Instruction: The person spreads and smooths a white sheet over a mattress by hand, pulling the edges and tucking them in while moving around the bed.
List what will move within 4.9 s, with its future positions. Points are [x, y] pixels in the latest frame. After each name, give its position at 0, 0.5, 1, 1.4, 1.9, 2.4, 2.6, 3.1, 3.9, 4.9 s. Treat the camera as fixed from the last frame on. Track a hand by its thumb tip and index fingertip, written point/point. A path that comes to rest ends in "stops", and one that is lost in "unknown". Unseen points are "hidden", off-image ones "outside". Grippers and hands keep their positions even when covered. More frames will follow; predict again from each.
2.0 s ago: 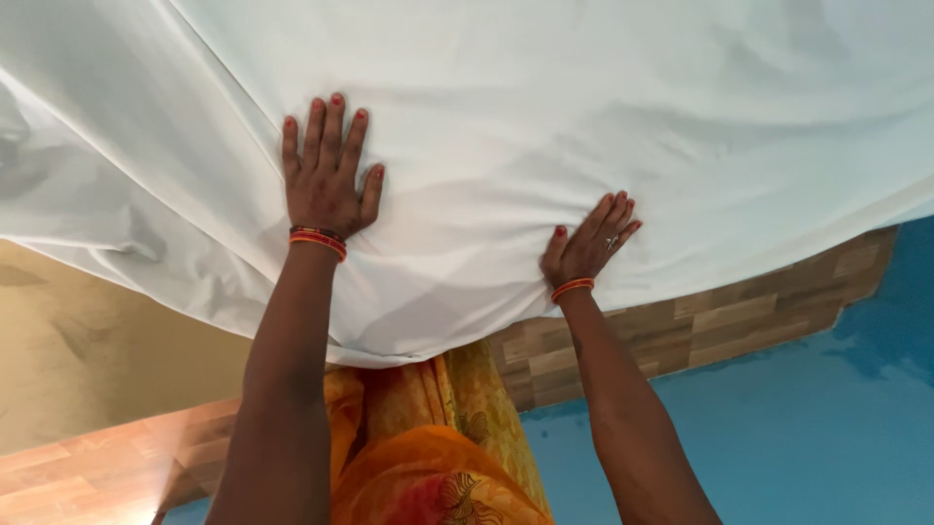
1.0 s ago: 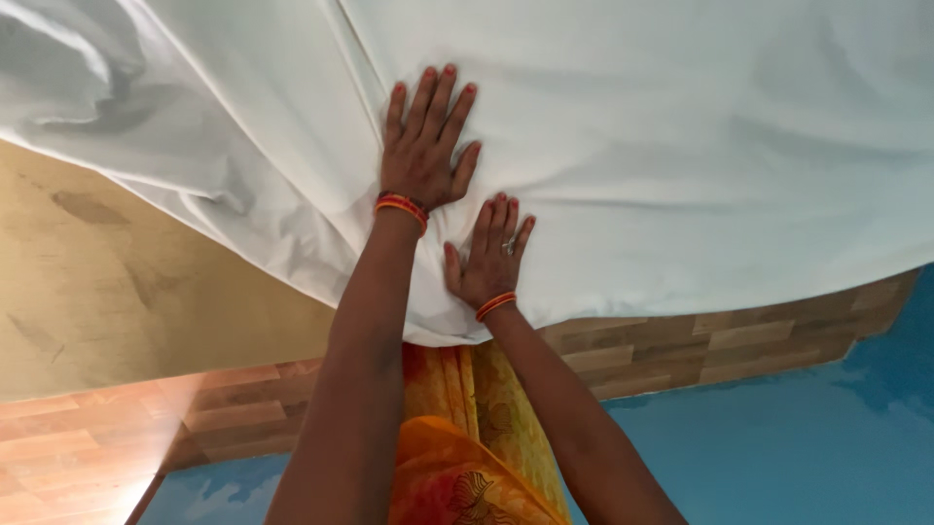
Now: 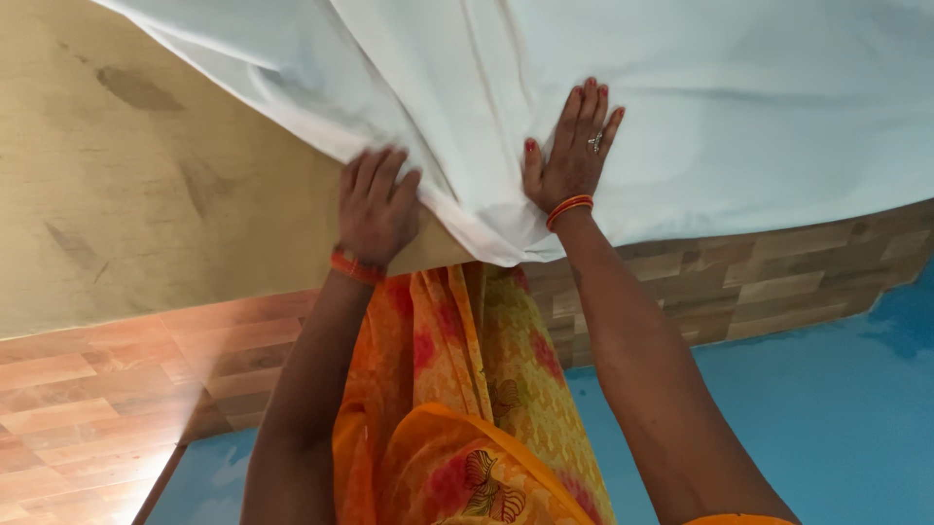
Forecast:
white bed sheet: [569, 102] [597, 102] [622, 103] [626, 101] [630, 103] [521, 105] [517, 91] [491, 60] [466, 84] [473, 96]
left hand: [410, 175]/[416, 164] [434, 131]/[435, 116] [484, 151]/[494, 138] [480, 138]/[499, 116] [472, 149]/[470, 143] [396, 315]/[393, 311] [479, 241]/[484, 215] [381, 109]/[360, 43] [378, 107]/[361, 46] [372, 108]/[353, 47]
right hand: [532, 139]/[582, 85] [532, 138]/[581, 87] [531, 136]/[582, 87] [529, 134]/[582, 86] [533, 135]/[582, 86] [536, 136]/[585, 84] [534, 137]/[583, 86] [534, 137]/[581, 87] [537, 136]/[583, 89] [393, 183]/[431, 132]

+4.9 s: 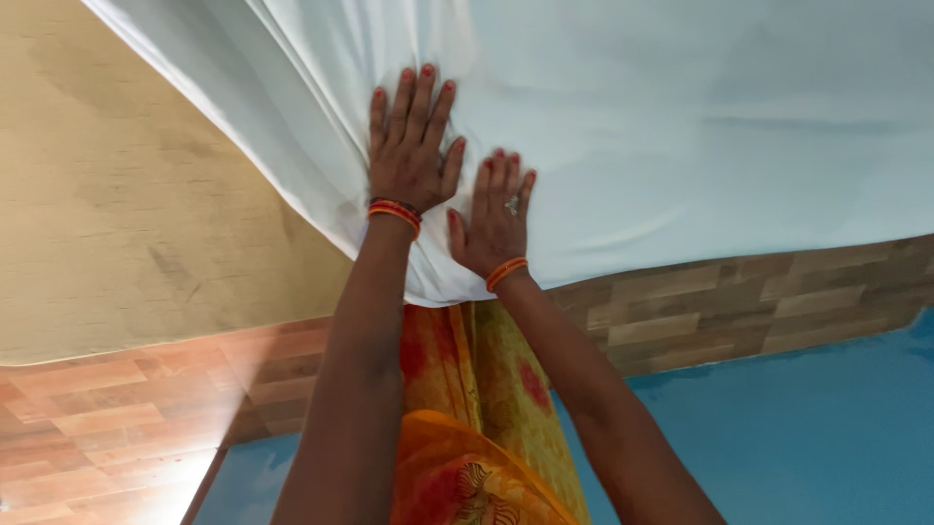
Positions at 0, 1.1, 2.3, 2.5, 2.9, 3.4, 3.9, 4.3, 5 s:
white bed sheet: [555, 124] [540, 191] [458, 186] [454, 190] [459, 208] [480, 202] [475, 172] [457, 158] [437, 171]
left hand: [459, 136]/[448, 80] [320, 214]/[330, 202] [380, 319]/[382, 308] [391, 314]/[388, 309] [383, 329]/[377, 326] [378, 312]/[376, 302] [340, 237]/[333, 208] [306, 233]/[299, 216] [163, 197]/[182, 187]
right hand: [467, 205]/[508, 156] [456, 203]/[490, 157] [457, 201]/[492, 155] [457, 200]/[490, 156] [436, 230]/[465, 188] [421, 215]/[451, 172] [407, 207]/[444, 175] stops

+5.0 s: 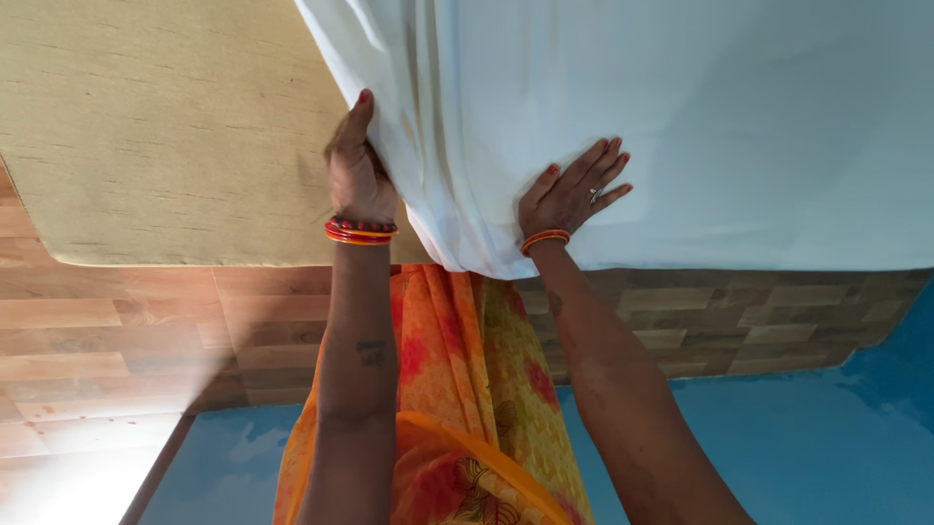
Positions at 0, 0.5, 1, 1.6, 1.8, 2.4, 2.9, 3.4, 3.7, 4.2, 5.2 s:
white bed sheet: [642, 128] [545, 144] [540, 117] [543, 77] [547, 49] [555, 8] [510, 22] [449, 62] [440, 58] [439, 76] [415, 47]
left hand: [360, 101]/[373, 95] [242, 252]/[218, 258] [357, 112]/[340, 50] [335, 103]/[327, 49] [333, 105]/[326, 49] [332, 110]/[324, 58] [329, 106]/[323, 48] [330, 103]/[326, 44] [329, 102]/[325, 41] [330, 104]/[326, 44] [339, 114]/[323, 45]
right hand: [553, 167]/[609, 139] [554, 166]/[608, 139] [556, 163]/[609, 139] [560, 167]/[614, 143] [559, 169]/[612, 145] [559, 168]/[612, 142] [407, 156]/[471, 145] [408, 155]/[470, 141] [405, 156]/[469, 142] [407, 159]/[471, 146] [408, 159]/[471, 149]

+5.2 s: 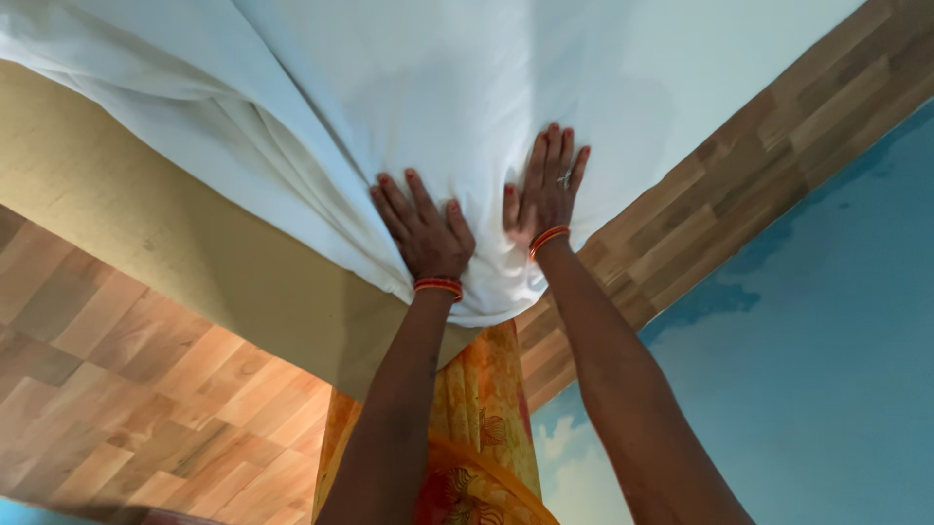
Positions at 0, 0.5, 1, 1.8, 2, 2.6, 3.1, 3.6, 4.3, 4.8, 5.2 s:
white bed sheet: [452, 109] [443, 159] [468, 217] [458, 247] [452, 245] [438, 261] [438, 258] [437, 262] [435, 266] [413, 262] [409, 248]
left hand: [448, 202]/[406, 173] [448, 203]/[406, 175] [451, 210]/[409, 184] [409, 296]/[409, 291] [405, 283]/[403, 280] [407, 348]/[410, 340] [416, 344]/[423, 324] [409, 361]/[413, 346] [414, 355]/[417, 336] [438, 411]/[439, 403] [421, 260]/[394, 207]
right hand: [511, 183]/[548, 133] [509, 180]/[547, 134] [511, 183]/[545, 147] [484, 232]/[522, 202] stops

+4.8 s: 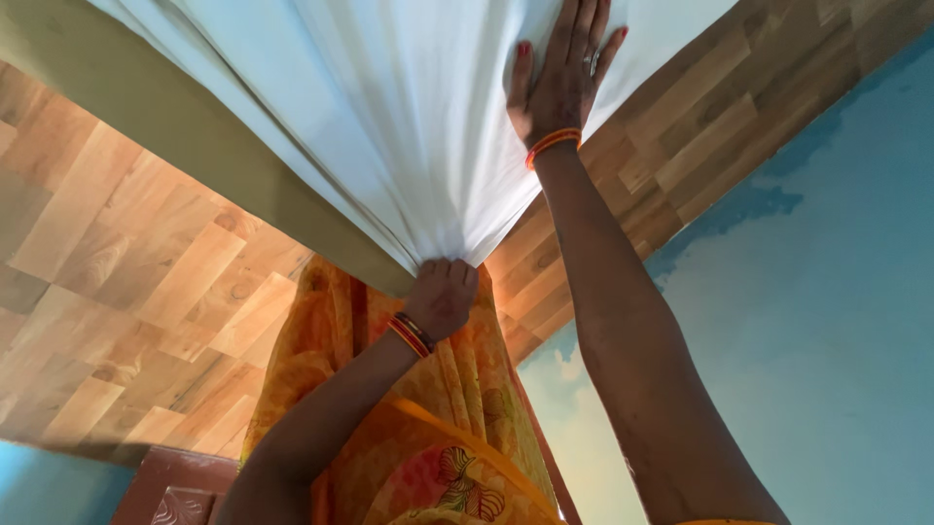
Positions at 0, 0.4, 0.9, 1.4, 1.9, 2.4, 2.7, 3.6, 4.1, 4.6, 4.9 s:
white bed sheet: [430, 88] [427, 54] outside outside outside [370, 33] [366, 73] [302, 136] [317, 142] [340, 153] [331, 142]
left hand: [464, 290]/[465, 280] [444, 66]/outside [421, 17]/outside [418, 21]/outside [418, 25]/outside outside outside [253, 292]/[242, 284] [371, 259]/[363, 235] [422, 335]/[429, 318] [419, 317]/[420, 308]
right hand: [526, 44]/outside [527, 46]/outside [524, 54]/outside [508, 71]/[559, 23] [454, 134]/[501, 91] [463, 127]/[508, 76] [462, 123]/[507, 72] [468, 116]/[507, 77] [465, 118]/[501, 83] [480, 125]/[499, 88] [484, 128]/[512, 87]

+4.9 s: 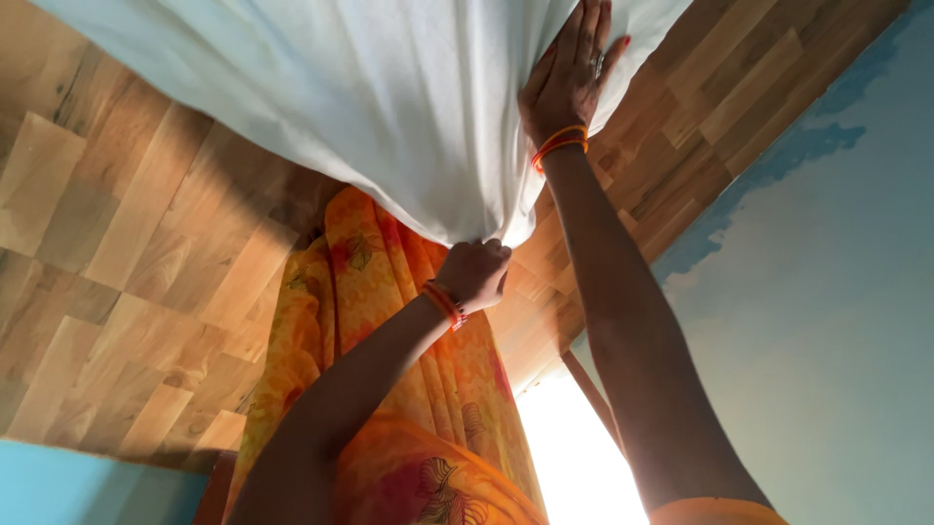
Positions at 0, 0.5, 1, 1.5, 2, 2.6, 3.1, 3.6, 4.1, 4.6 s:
white bed sheet: [401, 88] [411, 70] [408, 59] [417, 66] [403, 52] [399, 53] [405, 70] [417, 68] [390, 44] outside
left hand: [495, 268]/[496, 258] [439, 112]/[432, 64] [438, 140]/[428, 89] [356, 179]/[370, 147] [348, 174]/[349, 172] [358, 194]/[361, 192] [456, 232]/[448, 223] [474, 268]/[466, 267] [252, 50]/[229, 6] outside
right hand: [556, 51]/[584, 2] [570, 124]/[560, 146] [601, 176]/[600, 184] [427, 254]/[435, 217] [434, 227]/[433, 221] [452, 227]/[453, 218] [536, 165]/[550, 170] [569, 191]/[573, 195] [519, 87]/[576, 69] [516, 98]/[575, 77]

